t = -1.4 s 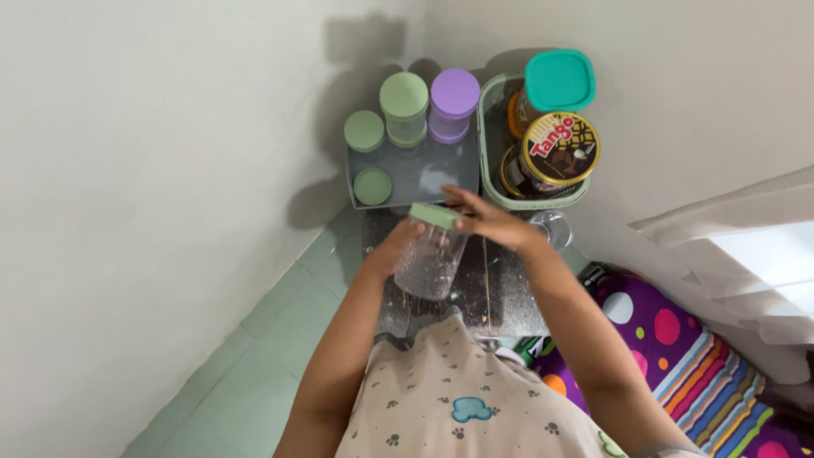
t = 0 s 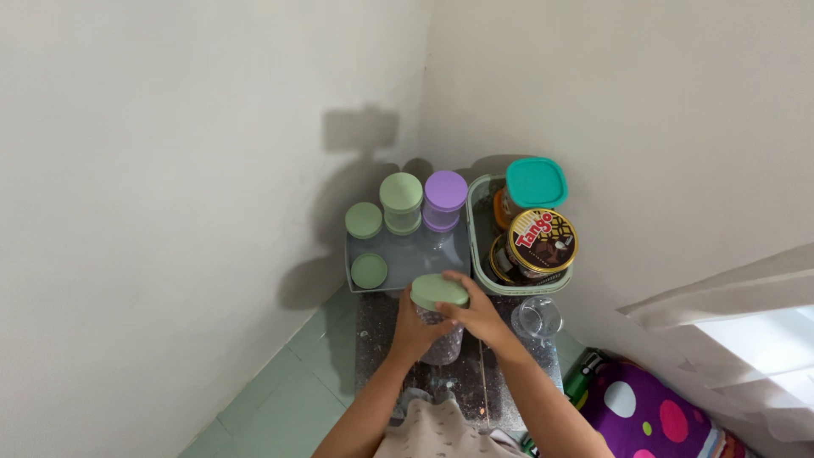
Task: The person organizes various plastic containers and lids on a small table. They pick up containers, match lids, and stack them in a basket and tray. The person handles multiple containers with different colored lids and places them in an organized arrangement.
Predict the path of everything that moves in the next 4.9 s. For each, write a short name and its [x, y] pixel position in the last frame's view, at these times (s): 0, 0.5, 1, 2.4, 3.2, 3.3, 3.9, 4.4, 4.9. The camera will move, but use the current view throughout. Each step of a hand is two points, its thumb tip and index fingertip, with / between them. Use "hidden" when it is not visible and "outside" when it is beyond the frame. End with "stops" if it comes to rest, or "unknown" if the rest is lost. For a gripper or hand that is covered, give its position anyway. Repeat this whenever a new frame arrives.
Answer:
clear jar with green lid: [439, 316] [393, 211] [375, 192] [376, 178] stops
round green lid: [369, 270] [369, 270] [369, 270] [374, 234] [438, 267] [464, 288] [601, 317] [630, 303] [584, 272]
clear plastic jar: [537, 319] [537, 319] [537, 319] [537, 319] [537, 319] [537, 319] [552, 309] [559, 312] [534, 324]
left hand: [454, 322]/[422, 280] [412, 224]/[365, 196] [390, 200]/[350, 177] [397, 259]/[364, 235] [457, 288]/[419, 251] [478, 314]/[446, 271] [565, 333]/[536, 281] [582, 324]/[546, 289] [526, 287]/[551, 296]
right hand: [438, 306]/[446, 273] [409, 215]/[424, 204] [388, 220]/[400, 195] [399, 246]/[408, 240] [452, 261]/[435, 270] [477, 280]/[458, 287] [606, 316]/[596, 303] [637, 309]/[610, 290] [591, 287]/[560, 263]

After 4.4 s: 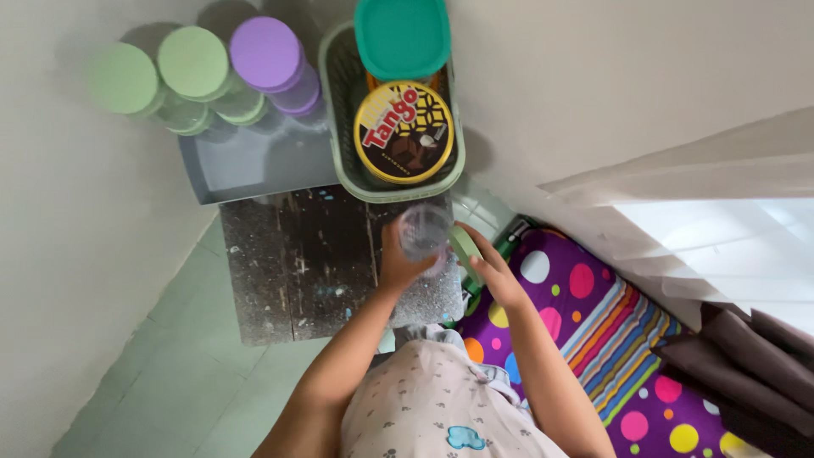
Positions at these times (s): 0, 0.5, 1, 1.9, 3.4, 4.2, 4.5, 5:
round green lid: [466, 251] [382, 226] [298, 232] [296, 227] [297, 138] [277, 170] stops
clear plastic jar: [424, 237] [374, 264] [314, 264] [291, 252] [307, 163] [283, 185] stops
left hand: [437, 257]/[403, 216] [342, 237]/[385, 239] [289, 250]/[312, 223] [289, 277]/[251, 217] [294, 170]/[287, 151] [295, 294]/[277, 261] [308, 286]/[292, 249] [325, 259]/[306, 220]
right hand: [473, 256]/[461, 224] [384, 258]/[370, 213] [273, 259]/[274, 216] [274, 272]/[315, 204] [286, 166]/[319, 116] [330, 295]/[348, 250] [335, 281]/[359, 235] [361, 268]/[386, 222]

